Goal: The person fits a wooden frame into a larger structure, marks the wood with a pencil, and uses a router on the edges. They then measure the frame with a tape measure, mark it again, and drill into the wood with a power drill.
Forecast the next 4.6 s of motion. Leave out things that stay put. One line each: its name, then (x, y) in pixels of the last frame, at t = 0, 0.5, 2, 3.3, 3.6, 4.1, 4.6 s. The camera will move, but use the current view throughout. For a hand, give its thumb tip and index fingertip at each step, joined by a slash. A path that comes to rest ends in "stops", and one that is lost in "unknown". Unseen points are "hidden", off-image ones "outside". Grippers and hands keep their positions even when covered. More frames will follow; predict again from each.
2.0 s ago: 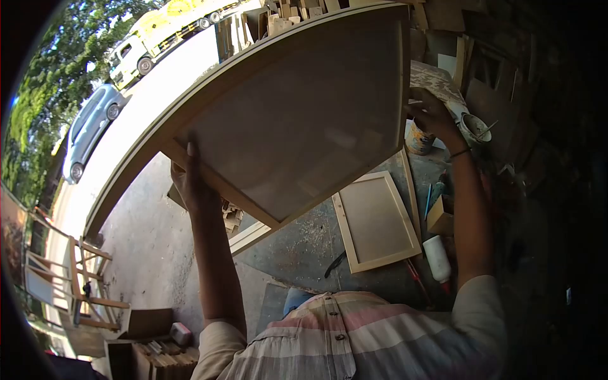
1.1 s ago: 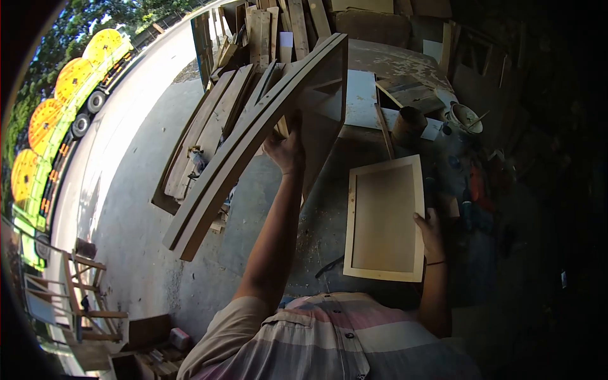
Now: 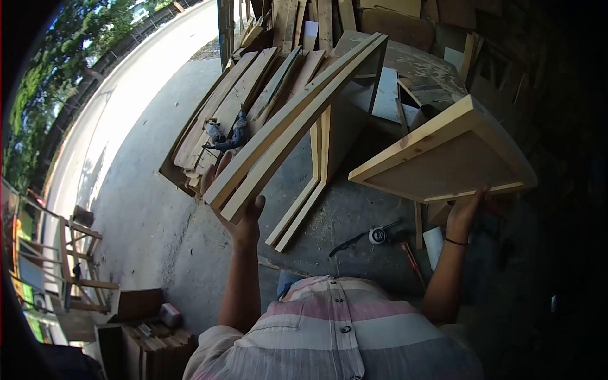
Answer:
pair of large wooden frames with dark panels and legs: (323, 119) (322, 137) (303, 131) (310, 138) (309, 137) (325, 125) (321, 126)
small wooden frame with beige panel: (447, 160) (373, 193) (296, 202) (292, 203) (293, 200) (295, 193) (295, 195)
left hand: (262, 192)/(214, 164) (263, 198)/(234, 179) (243, 224)/(240, 193) (273, 231)/(216, 215) (269, 224)/(251, 207) (272, 223)/(256, 210) (263, 220)/(255, 208)
right hand: (482, 189)/(478, 179) (385, 164)/(385, 163) (322, 163)/(320, 157) (298, 142)/(293, 123) (307, 143)/(299, 117) (318, 138)/(302, 120) (325, 133)/(306, 121)

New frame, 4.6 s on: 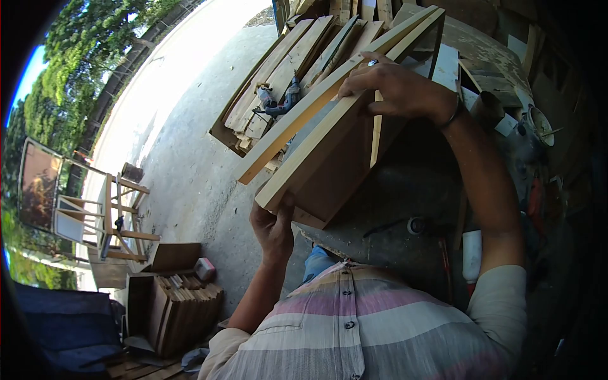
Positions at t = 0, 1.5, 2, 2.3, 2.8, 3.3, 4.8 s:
pair of large wooden frames with dark panels and legs: (361, 100) (393, 99) (380, 100) (388, 98) (406, 98) (396, 101) (323, 97)
small wooden frame with beige panel: (330, 171) (341, 153) (341, 154) (343, 153) (349, 151) (350, 156) (296, 148)
left hand: (286, 195)/(282, 181) (296, 166)/(286, 152) (296, 168)/(282, 154) (289, 173)/(281, 156) (287, 173)/(277, 158) (291, 171)/(280, 158) (272, 169)/(289, 152)
right hand: (366, 108)/(344, 93) (381, 87)/(360, 77) (384, 88)/(367, 74) (394, 74)/(398, 63) (408, 62)/(405, 56) (391, 70)/(392, 66) (347, 92)/(363, 77)

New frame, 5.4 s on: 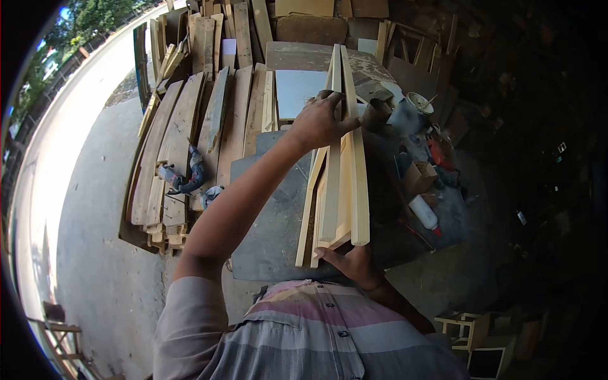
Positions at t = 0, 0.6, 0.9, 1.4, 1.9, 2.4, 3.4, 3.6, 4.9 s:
pair of large wooden frames with dark panels and legs: (340, 147) (343, 141) (342, 143) (335, 144) (324, 144) (354, 130) (322, 160) (323, 167) (366, 154)
small wooden frame with beige panel: (333, 204) (335, 194) (339, 198) (382, 202) (425, 210) (465, 181) (452, 154) (453, 159) (435, 188)
left hand: (362, 128)/(341, 95) (370, 137)/(336, 93) (365, 134)/(343, 96) (353, 129)/(333, 96) (333, 120)/(331, 123) (365, 135)/(354, 126) (354, 191)/(338, 162) (362, 203)/(347, 177) (416, 132)/(410, 137)
right hand: (321, 249)/(338, 218) (324, 225)/(335, 212) (333, 226)/(341, 208) (384, 228)/(408, 202) (438, 236)/(461, 212) (486, 200)/(497, 180) (479, 171)/(482, 151) (482, 174)/(485, 155) (469, 210)/(473, 182)

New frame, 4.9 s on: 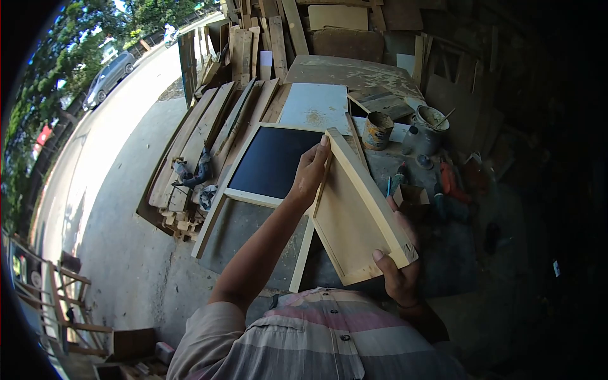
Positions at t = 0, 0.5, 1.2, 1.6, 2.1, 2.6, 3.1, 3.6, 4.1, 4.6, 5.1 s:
small wooden frame with beige panel: (356, 214) (307, 201) (283, 215) (294, 210) (291, 211) (283, 211) (281, 202) (260, 186) (253, 190) (263, 202) (278, 213)
blue pencil: (389, 187) (389, 187) (389, 187) (389, 187) (389, 187) (389, 185) (386, 190) (378, 189) (379, 176) (375, 194) (367, 220)
left hand: (326, 138)/(339, 147) (344, 149)/(331, 153) (340, 213)/(329, 212) (340, 242)/(339, 233) (337, 244)/(339, 234) (321, 249)/(319, 224) (306, 247)/(302, 231) (276, 233)/(264, 219) (278, 233)/(264, 218) (301, 243)/(294, 227) (312, 255)/(313, 242)
right hand: (381, 254)/(394, 212) (384, 256)/(375, 229) (383, 246)/(374, 243) (392, 244)/(382, 242) (376, 206)/(378, 207) (381, 198)/(382, 202) (384, 205)/(385, 205) (384, 202)/(386, 203) (363, 192)/(367, 192) (350, 202)/(353, 204) (342, 225)/(341, 227)

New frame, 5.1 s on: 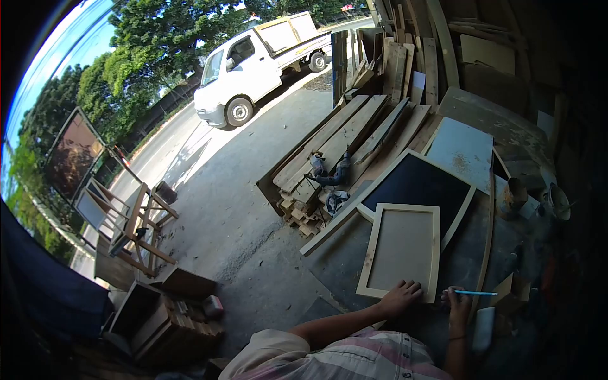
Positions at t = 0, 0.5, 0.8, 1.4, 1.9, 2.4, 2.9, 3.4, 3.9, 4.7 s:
blue pencil: (473, 293) (465, 300) (468, 299) (465, 300) (463, 300) (462, 301) (461, 299) (477, 273) (464, 208) (461, 207)
right hand: (451, 288)/(449, 289) (443, 298)/(442, 298) (444, 299)/(443, 300) (440, 299)/(439, 300) (439, 299)/(441, 299) (438, 299)/(440, 299) (438, 297)/(441, 298) (455, 270)/(457, 271) (445, 205)/(447, 207) (443, 203)/(445, 205)

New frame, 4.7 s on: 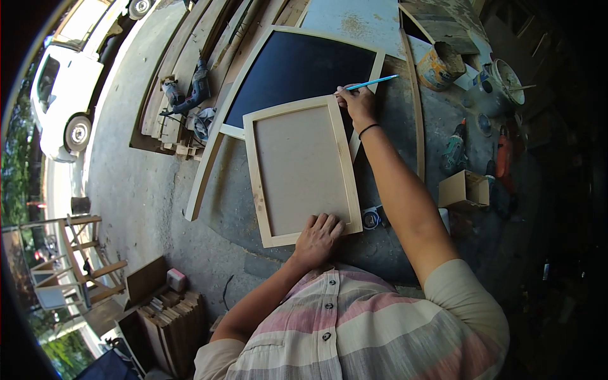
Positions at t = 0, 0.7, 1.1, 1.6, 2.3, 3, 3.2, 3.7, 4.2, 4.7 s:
small wooden frame with beige panel: (302, 169) (304, 169) (303, 171) (303, 171) (303, 171) (300, 172) (308, 166) (293, 163) (282, 151) (282, 151)
blue pencil: (369, 84) (417, 88) (441, 128) (435, 132) stops
left hand: (334, 237)/(340, 221) (336, 239)/(341, 222) (340, 238)/(339, 222) (343, 238)/(339, 222) (341, 239)/(341, 223) (332, 240)/(340, 226) (333, 237)/(339, 225) (161, 136)/(162, 135) (159, 102)/(160, 106) (177, 88)/(176, 96)
right hand: (339, 87)/(342, 89) (402, 99)/(401, 108) (435, 147)/(441, 153) (489, 260)/(483, 260) (483, 228)/(480, 227) (371, 231)/(375, 223) (357, 234)/(363, 223) (335, 211)/(340, 210) (318, 238)/(331, 241) (298, 244)/(308, 245)

